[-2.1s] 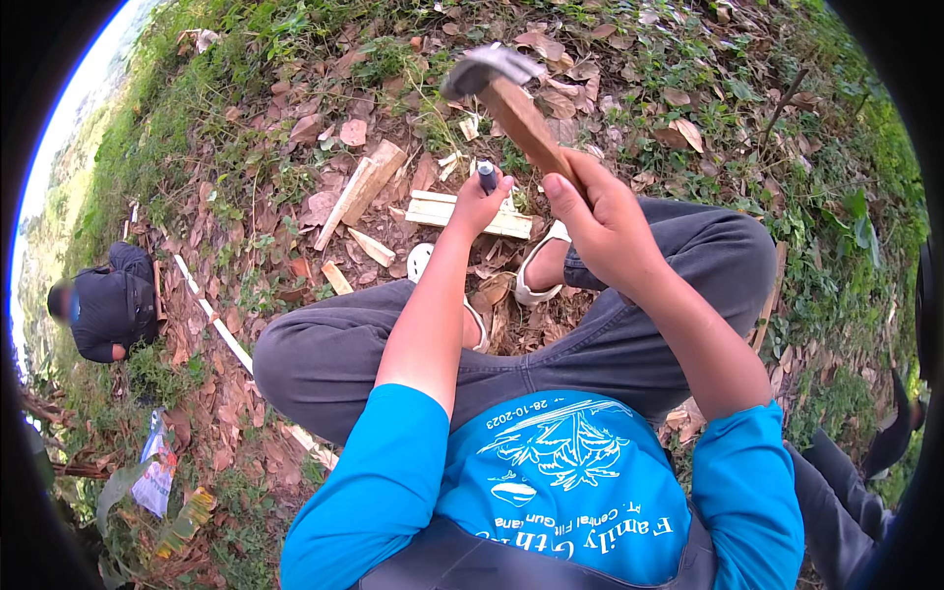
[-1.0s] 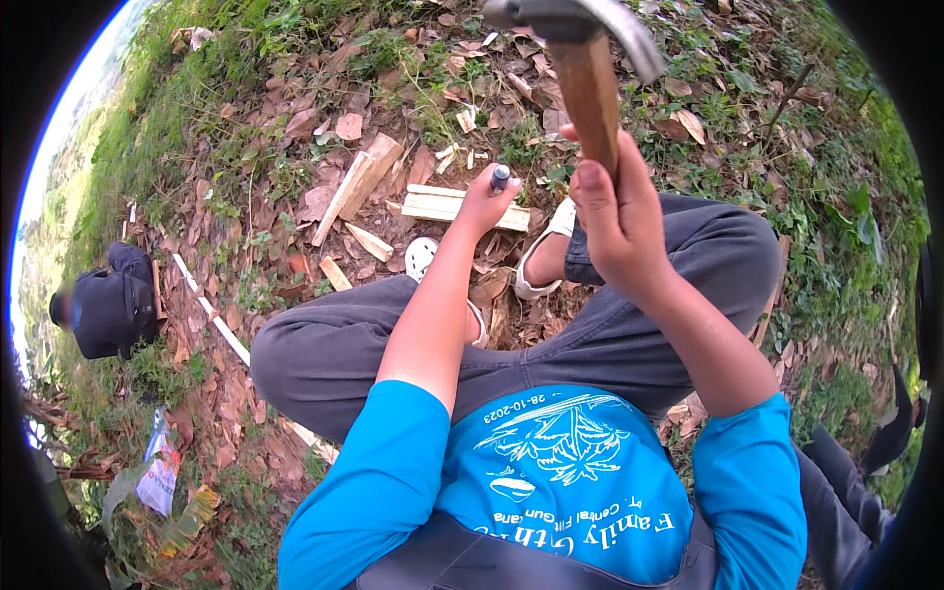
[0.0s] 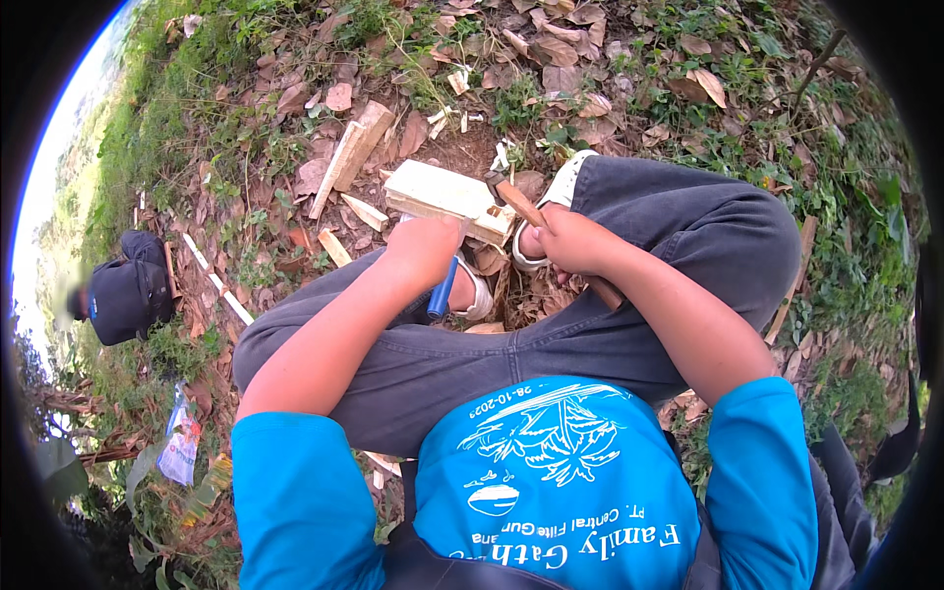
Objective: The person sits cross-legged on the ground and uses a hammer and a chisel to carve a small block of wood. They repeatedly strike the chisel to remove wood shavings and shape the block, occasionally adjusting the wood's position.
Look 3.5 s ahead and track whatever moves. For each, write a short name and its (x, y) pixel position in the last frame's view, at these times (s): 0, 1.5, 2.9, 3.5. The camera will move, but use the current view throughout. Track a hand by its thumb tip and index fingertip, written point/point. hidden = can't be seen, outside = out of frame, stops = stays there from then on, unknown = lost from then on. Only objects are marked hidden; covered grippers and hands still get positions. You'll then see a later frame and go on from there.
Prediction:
claw hammer with wooden handle: (546, 232) (532, 246) (537, 239) (535, 237)
blue-handled chisel: (447, 270) (425, 167) (469, 136) (416, 141)
left hand: (443, 258)/(437, 234) (398, 138)/(397, 136) (488, 89)/(468, 96) (437, 134)/(423, 133)
right hand: (533, 230)/(547, 238) (529, 254)/(539, 254) (531, 247)/(542, 244) (526, 242)/(536, 238)

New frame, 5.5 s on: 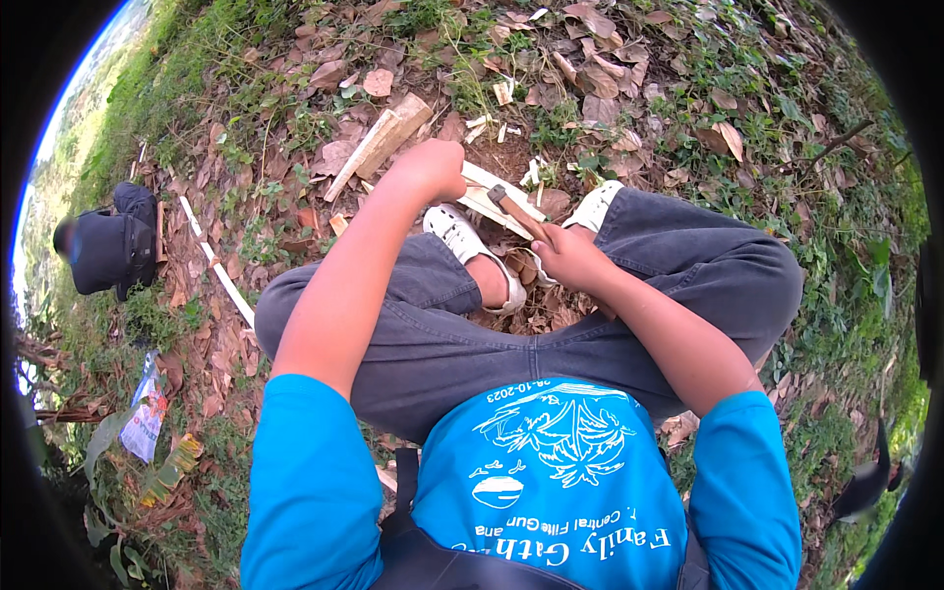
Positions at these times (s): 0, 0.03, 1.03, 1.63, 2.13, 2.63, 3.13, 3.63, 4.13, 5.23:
claw hammer with wooden handle: (541, 236) (541, 237) (541, 236) (540, 239) (540, 239) (540, 241) (540, 240) (541, 240) (567, 109) (588, 137)
blue-handled chisel: hidden hidden (431, 195) (428, 177) (414, 182) (427, 164) (450, 143) (458, 146) (475, 145) (487, 140)
left hand: (457, 184)/(452, 182) (455, 188)/(450, 185) (425, 207)/(424, 193) (416, 188)/(422, 172) (388, 196)/(391, 177) (403, 173)/(401, 157) (443, 133)/(426, 122) (461, 139)/(440, 126) (493, 154)/(479, 144) (499, 157)/(488, 136)
right hand: (538, 241)/(544, 238) (536, 247)/(543, 244) (534, 243)/(547, 243) (534, 247)/(547, 247) (535, 247)/(546, 247) (534, 247)/(547, 247) (534, 247)/(547, 244) (534, 245)/(546, 244) (562, 160)/(547, 106) (548, 182)/(543, 145)

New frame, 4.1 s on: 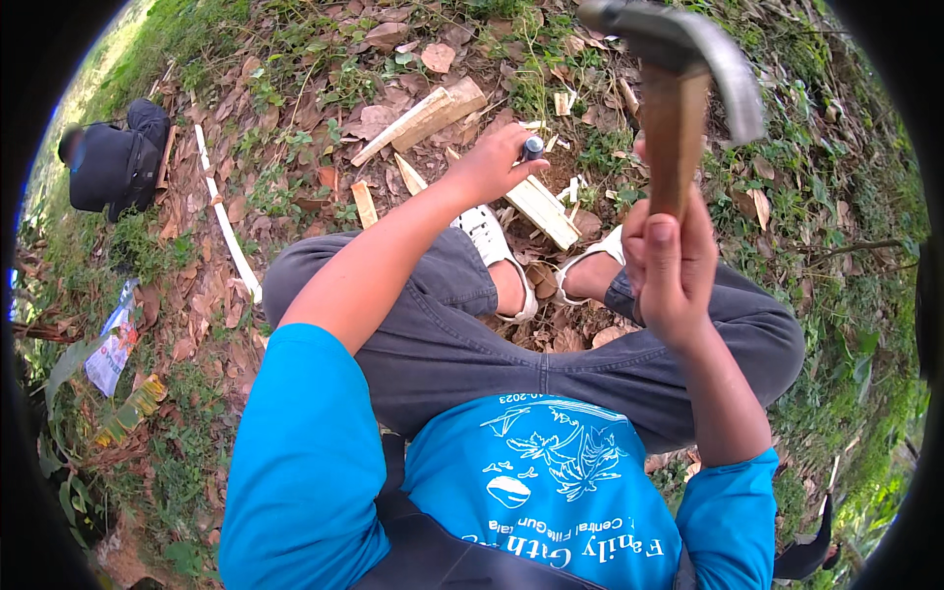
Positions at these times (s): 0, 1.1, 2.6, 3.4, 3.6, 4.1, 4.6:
claw hammer with wooden handle: (671, 162) (666, 187) (553, 267) (572, 252) (579, 253) (572, 261) (567, 255)
blue-handled chisel: (529, 150) (541, 148) (483, 210) (519, 167) (529, 155) (463, 146) (549, 173)
left hand: (546, 165)/(533, 151) (550, 169)/(543, 145) (477, 228)/(460, 220) (519, 171)/(507, 168) (545, 158)/(532, 153) (439, 115)/(425, 117) (570, 185)/(554, 161)
right hand: (659, 213)/(646, 148) (622, 220)/(617, 178) (548, 271)/(549, 271) (566, 249)/(564, 257) (572, 247)/(571, 247) (562, 257)/(562, 260) (559, 250)/(562, 257)

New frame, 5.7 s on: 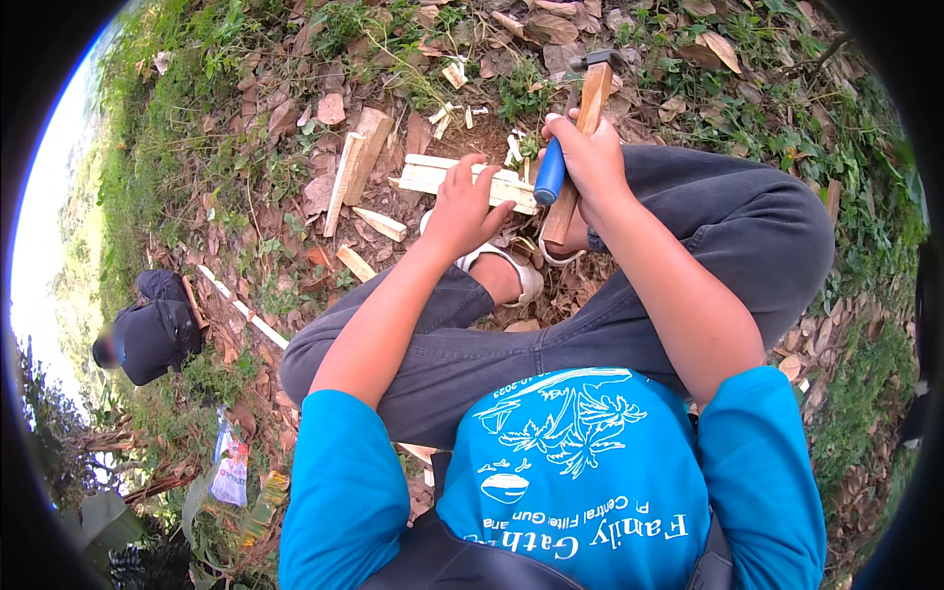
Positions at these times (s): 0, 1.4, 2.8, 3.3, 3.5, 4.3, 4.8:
claw hammer with wooden handle: (580, 140) (560, 156) (548, 185) (550, 184) (554, 185) (573, 164) (564, 178)
blue-handled chisel: (553, 165) (542, 193) (541, 222) (542, 221) (543, 221) (554, 191) (409, 141)
pale carved wood block: (465, 183) (390, 160) (405, 154) (411, 150) (416, 130) (436, 174) (436, 174)
left hand: (512, 208)/(495, 166) (379, 180)/(356, 124) (379, 158)/(337, 130) (412, 124)/(339, 135) (429, 105)/(357, 97) (543, 218)/(557, 174) (403, 115)/(399, 119)
right hand: (549, 116)/(567, 114) (526, 154)/(546, 151) (515, 190)/(533, 187) (516, 189)/(537, 185) (520, 186)/(539, 181) (553, 151)/(546, 159) (544, 158)/(545, 169)

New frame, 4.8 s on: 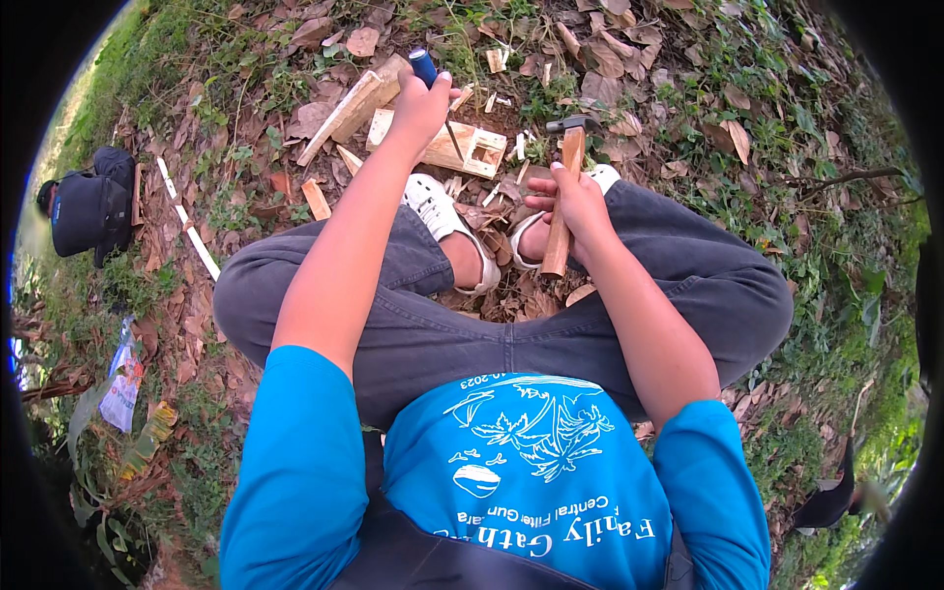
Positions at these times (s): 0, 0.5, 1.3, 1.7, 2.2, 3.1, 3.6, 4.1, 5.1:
claw hammer with wooden handle: (566, 189) (557, 190) (553, 196) (552, 198) (566, 135) (565, 143) (590, 153) (596, 160) (575, 162)
blue-handled chisel: (437, 97) (475, 101) (485, 100) (487, 103) (490, 107) (485, 104) (552, 211) (490, 108) (492, 119)
left hand: (446, 71)/(436, 74) (490, 110)/(489, 102) (505, 106)/(494, 100) (508, 113)/(495, 104) (508, 118)/(493, 105) (502, 113)/(494, 105) (539, 204)/(545, 199) (506, 117)/(499, 110) (507, 133)/(500, 123)
right hand: (556, 164)/(551, 174) (541, 170)/(537, 181) (531, 177)/(532, 192) (532, 178)/(533, 194) (552, 145)/(548, 139) (543, 168)/(538, 142) (581, 146)/(569, 132) (591, 142)/(575, 135) (571, 150)/(553, 143)

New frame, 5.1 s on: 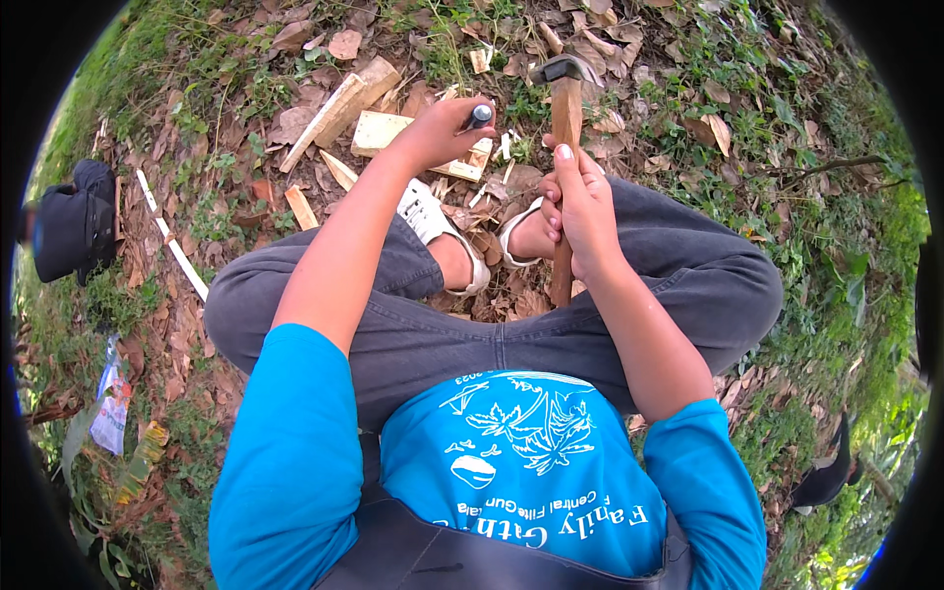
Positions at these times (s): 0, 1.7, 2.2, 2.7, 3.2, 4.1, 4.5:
claw hammer with wooden handle: (565, 159) (567, 161) (557, 167) (550, 171) (545, 172) (541, 158) (539, 157)
blue-handled chisel: (478, 119) (493, 142) (465, 110) (456, 97) (463, 109) (467, 111) (459, 120)
left hand: (493, 133)/(485, 123) (506, 161)/(501, 151) (486, 120)/(478, 111) (477, 104)/(471, 96) (486, 115)/(478, 104) (486, 120)/(481, 107) (477, 130)/(472, 117)
right hand: (561, 147)/(542, 141) (566, 149)/(540, 152) (557, 154)/(530, 158) (549, 157)/(524, 163) (543, 159)/(520, 167) (538, 172)/(519, 158) (524, 180)/(506, 164)

